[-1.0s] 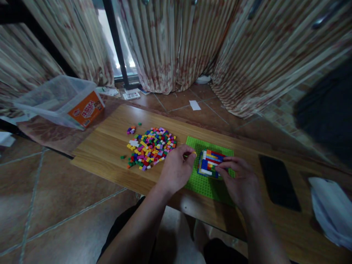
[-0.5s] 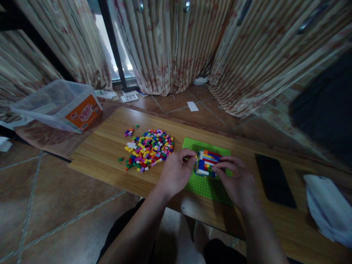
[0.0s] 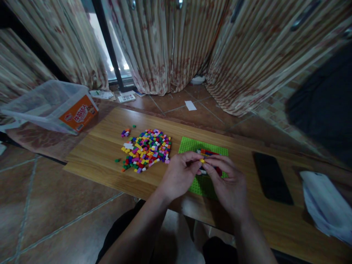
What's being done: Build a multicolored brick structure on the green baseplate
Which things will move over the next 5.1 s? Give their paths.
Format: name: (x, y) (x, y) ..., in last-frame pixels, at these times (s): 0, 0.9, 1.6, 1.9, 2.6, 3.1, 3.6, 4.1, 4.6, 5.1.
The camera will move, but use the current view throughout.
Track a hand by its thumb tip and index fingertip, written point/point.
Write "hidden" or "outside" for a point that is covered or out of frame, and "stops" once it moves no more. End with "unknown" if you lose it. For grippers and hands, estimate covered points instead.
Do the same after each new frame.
small yellow brick: (202, 161) (214, 166) (214, 166) (214, 167) (215, 168) hidden hidden hidden hidden hidden
left hand: (205, 163)/(210, 162) (195, 159)/(200, 158) (195, 159)/(200, 156) (193, 159)/(198, 156) (194, 159)/(199, 156) (192, 159)/(198, 155) (179, 154)/(185, 152) (118, 149)/(119, 143) (136, 150)/(139, 148) (156, 151)/(157, 145)
right hand: (204, 164)/(202, 163) (217, 167)/(216, 168) (218, 165)/(214, 169) (216, 167)/(214, 169) (216, 164)/(221, 167) (212, 164)/(218, 168) (211, 165)/(218, 170) (222, 160)/(223, 168) stops

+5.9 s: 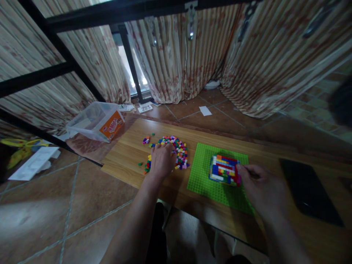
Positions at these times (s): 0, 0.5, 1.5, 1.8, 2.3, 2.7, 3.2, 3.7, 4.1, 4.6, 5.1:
small white brick: hidden (214, 165) (241, 169) (228, 173) (224, 172) (220, 171) (220, 171) (219, 172) (221, 170) (220, 169) hidden
small lilac brick: hidden (214, 161) (205, 153) (208, 157) (207, 159) (206, 159) (205, 158) (204, 158) (205, 159) (206, 160) (210, 161)
left hand: (173, 154)/(174, 152) (215, 163)/(215, 160) (212, 156)/(206, 155) (213, 159)/(209, 160) (212, 160)/(208, 161) (210, 160)/(207, 161) (209, 159)/(205, 160) (208, 160)/(206, 160) (210, 160)/(206, 161) (210, 161)/(207, 162) (214, 162)/(214, 162)
right hand: (239, 165)/(239, 172) (217, 171)/(216, 165) (243, 171)/(239, 170) (230, 175)/(227, 176) (226, 174)/(221, 173) (222, 173)/(218, 172) (223, 172)/(220, 173) (220, 171)/(219, 170) (221, 171)/(222, 170) (222, 170)/(224, 172) (226, 168)/(225, 170)

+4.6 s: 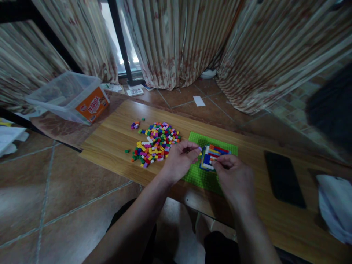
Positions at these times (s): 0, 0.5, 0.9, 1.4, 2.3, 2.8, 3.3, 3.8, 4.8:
small yellow brick: (200, 154) (205, 155) (212, 158) (222, 157) (214, 162) (214, 161) (214, 161) hidden hidden
small lilac brick: (200, 150) (204, 150) (211, 153) (200, 145) (201, 148) (200, 147) (201, 149) (206, 153) (212, 164)
left hand: (204, 150)/(201, 151) (208, 152)/(207, 152) (214, 156)/(213, 156) (203, 149)/(203, 150) (203, 151)/(202, 151) (203, 151)/(201, 151) (204, 153)/(203, 153) (209, 156)/(209, 156) (202, 161)/(208, 163)
right hand: (214, 160)/(215, 162) (218, 158)/(217, 160) (215, 158)/(210, 155) (223, 158)/(219, 157) (216, 163)/(213, 163) (217, 162)/(216, 161) (217, 161)/(217, 162) (211, 160)/(208, 154) (215, 166)/(213, 168)

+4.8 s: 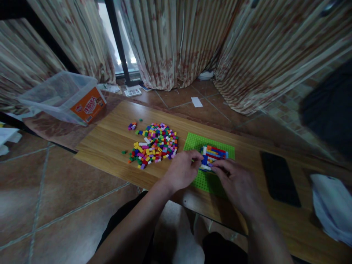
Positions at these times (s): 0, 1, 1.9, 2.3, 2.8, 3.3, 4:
left hand: (199, 162)/(205, 164) (199, 163)/(207, 163) (200, 164)/(207, 163) (167, 147)/(172, 146) (155, 154)/(162, 150) (167, 147)/(169, 147) (203, 159)/(202, 165)
right hand: (212, 167)/(210, 169) (214, 165)/(209, 164) (213, 164)/(212, 160) (216, 161)/(215, 161) (214, 160)/(213, 161) (218, 159)/(216, 159) (228, 161)/(224, 159)

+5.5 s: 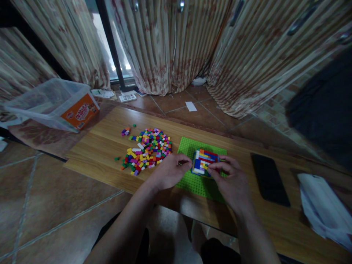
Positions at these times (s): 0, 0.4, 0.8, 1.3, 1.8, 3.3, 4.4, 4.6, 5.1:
small red brick: hidden hidden hidden hidden hidden hidden (184, 148) (203, 161) (207, 163)
left hand: (192, 165)/(193, 169) (190, 165)/(192, 169) (152, 147)/(155, 146) (135, 147)/(138, 144) (125, 134)/(126, 125) unknown
right hand: (210, 167)/(208, 169) (209, 167)/(208, 169) (210, 169)/(210, 171) (210, 170)/(210, 171) (210, 171)/(210, 171) (210, 169)/(209, 172) (217, 162)/(212, 162) (208, 165)/(203, 159) (216, 164)/(211, 162)

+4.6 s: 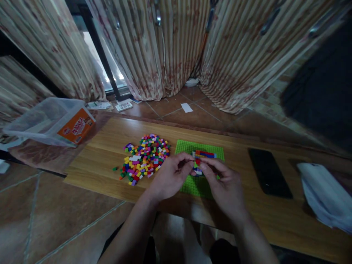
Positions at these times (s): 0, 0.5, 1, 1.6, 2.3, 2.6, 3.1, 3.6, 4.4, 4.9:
small red brick: (198, 162) (203, 164) (211, 169) (208, 168) hidden hidden hidden hidden hidden hidden
small lime green brick: hidden hidden hidden hidden (195, 163) (199, 166) (212, 161) (205, 172) (203, 171) (205, 175)
left hand: (195, 164)/(197, 165) (200, 166)/(202, 169) (188, 161)/(189, 162) (187, 162)/(189, 163) (194, 167)/(197, 164) (199, 170)/(202, 165) (192, 162)/(193, 159) (186, 160)/(189, 159) (189, 164)/(193, 161) (202, 170)/(205, 169)
right hand: (203, 166)/(198, 161) (211, 165)/(206, 163) (213, 170)/(211, 170) (209, 168)/(212, 171) (210, 167)/(210, 167) (203, 169)/(199, 165) (215, 165)/(210, 163) (207, 173)/(206, 174) (204, 170)/(206, 173) (208, 169)/(204, 165)

